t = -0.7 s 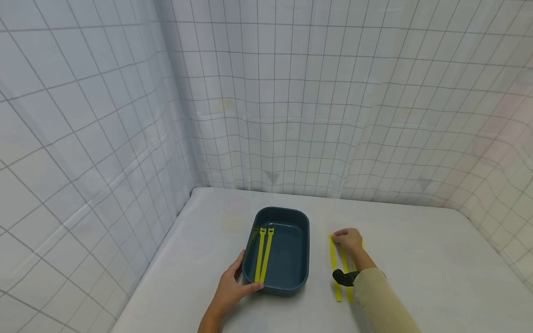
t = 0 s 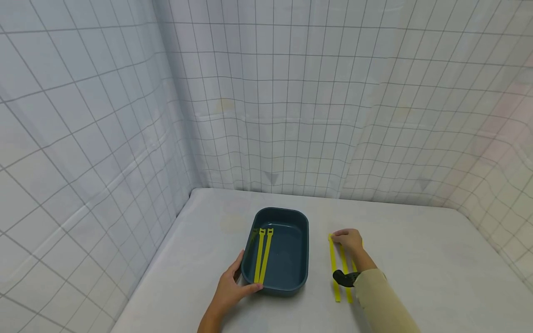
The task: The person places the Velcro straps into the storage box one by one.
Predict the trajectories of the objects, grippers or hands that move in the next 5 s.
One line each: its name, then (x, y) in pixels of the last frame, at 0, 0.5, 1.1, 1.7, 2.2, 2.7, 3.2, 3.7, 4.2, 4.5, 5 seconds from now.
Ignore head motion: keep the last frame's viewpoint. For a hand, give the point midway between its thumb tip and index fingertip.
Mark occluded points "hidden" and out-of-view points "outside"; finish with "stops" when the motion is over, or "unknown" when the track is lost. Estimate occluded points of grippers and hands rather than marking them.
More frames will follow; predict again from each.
yellow Velcro strap: (334, 266) (334, 267) (336, 266) (335, 265) (336, 264) (336, 263) (337, 263) (338, 262) (338, 257) (338, 246) (328, 229)
right hand: (326, 237) (326, 237) (329, 235) (330, 230) (330, 228) (330, 227) (331, 226) (331, 226) (333, 223) (333, 216) (335, 202)

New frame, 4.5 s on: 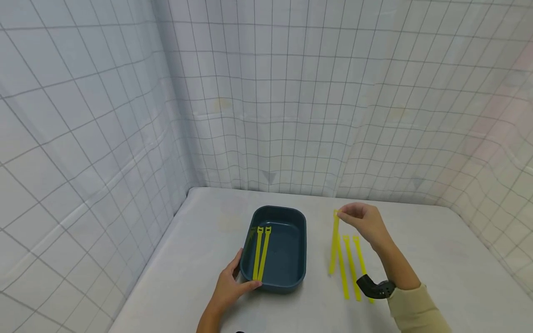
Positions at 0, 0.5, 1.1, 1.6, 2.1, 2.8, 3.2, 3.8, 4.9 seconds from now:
yellow Velcro strap: (335, 243) (324, 226) (303, 232) (287, 243) (279, 250) (275, 250) (274, 250) (272, 251) (270, 253)
right hand: (330, 214) (332, 200) (310, 204) (292, 213) (282, 221) (275, 221) (273, 222) (270, 223) (268, 228)

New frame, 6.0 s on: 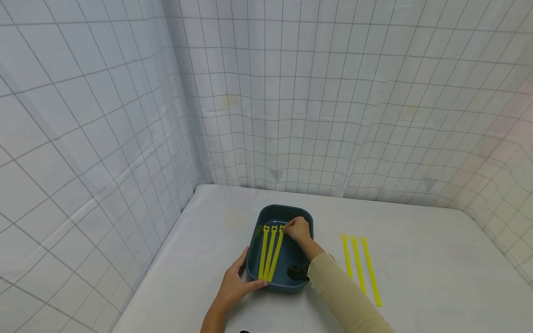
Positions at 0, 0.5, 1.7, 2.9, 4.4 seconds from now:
right hand: (276, 229) (276, 228) (278, 217) (314, 217) (338, 234)

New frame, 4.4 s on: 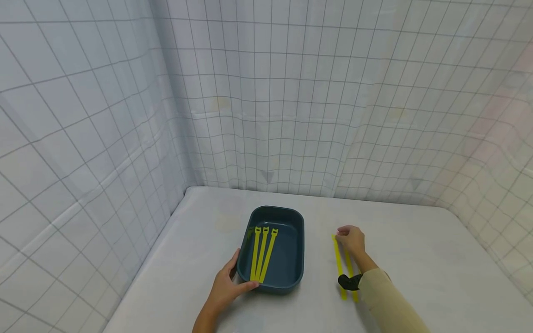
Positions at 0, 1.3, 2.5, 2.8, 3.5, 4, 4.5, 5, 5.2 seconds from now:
yellow Velcro strap: (340, 267) (340, 267) (341, 261) (342, 261) (343, 261) (347, 263) (354, 255) (341, 231) (334, 221)
right hand: (329, 233) (330, 236) (335, 227) (336, 226) (338, 227) (343, 227) (350, 223) (348, 203) (345, 198)

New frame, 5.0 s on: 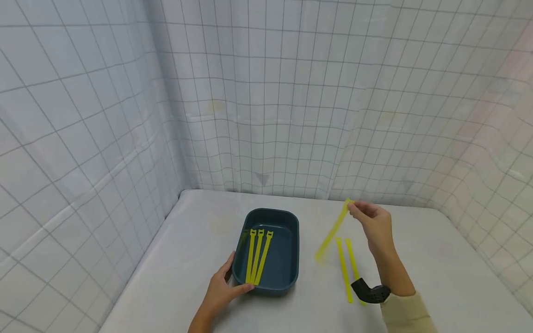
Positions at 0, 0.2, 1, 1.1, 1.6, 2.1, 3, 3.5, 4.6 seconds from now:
yellow Velcro strap: (333, 230) (327, 221) (288, 241) (284, 244) (277, 249) (273, 252) stops
right hand: (341, 205) (339, 200) (292, 213) (288, 215) (279, 221) (274, 224) (270, 227) (268, 228) (273, 231)

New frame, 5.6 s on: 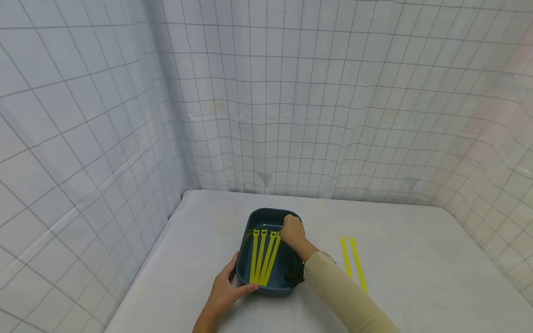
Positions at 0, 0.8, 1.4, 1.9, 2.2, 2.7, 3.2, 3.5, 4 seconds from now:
right hand: (276, 230) (272, 234) (283, 226) (294, 222) (302, 223) (316, 227) (327, 231) (332, 233) (337, 237)

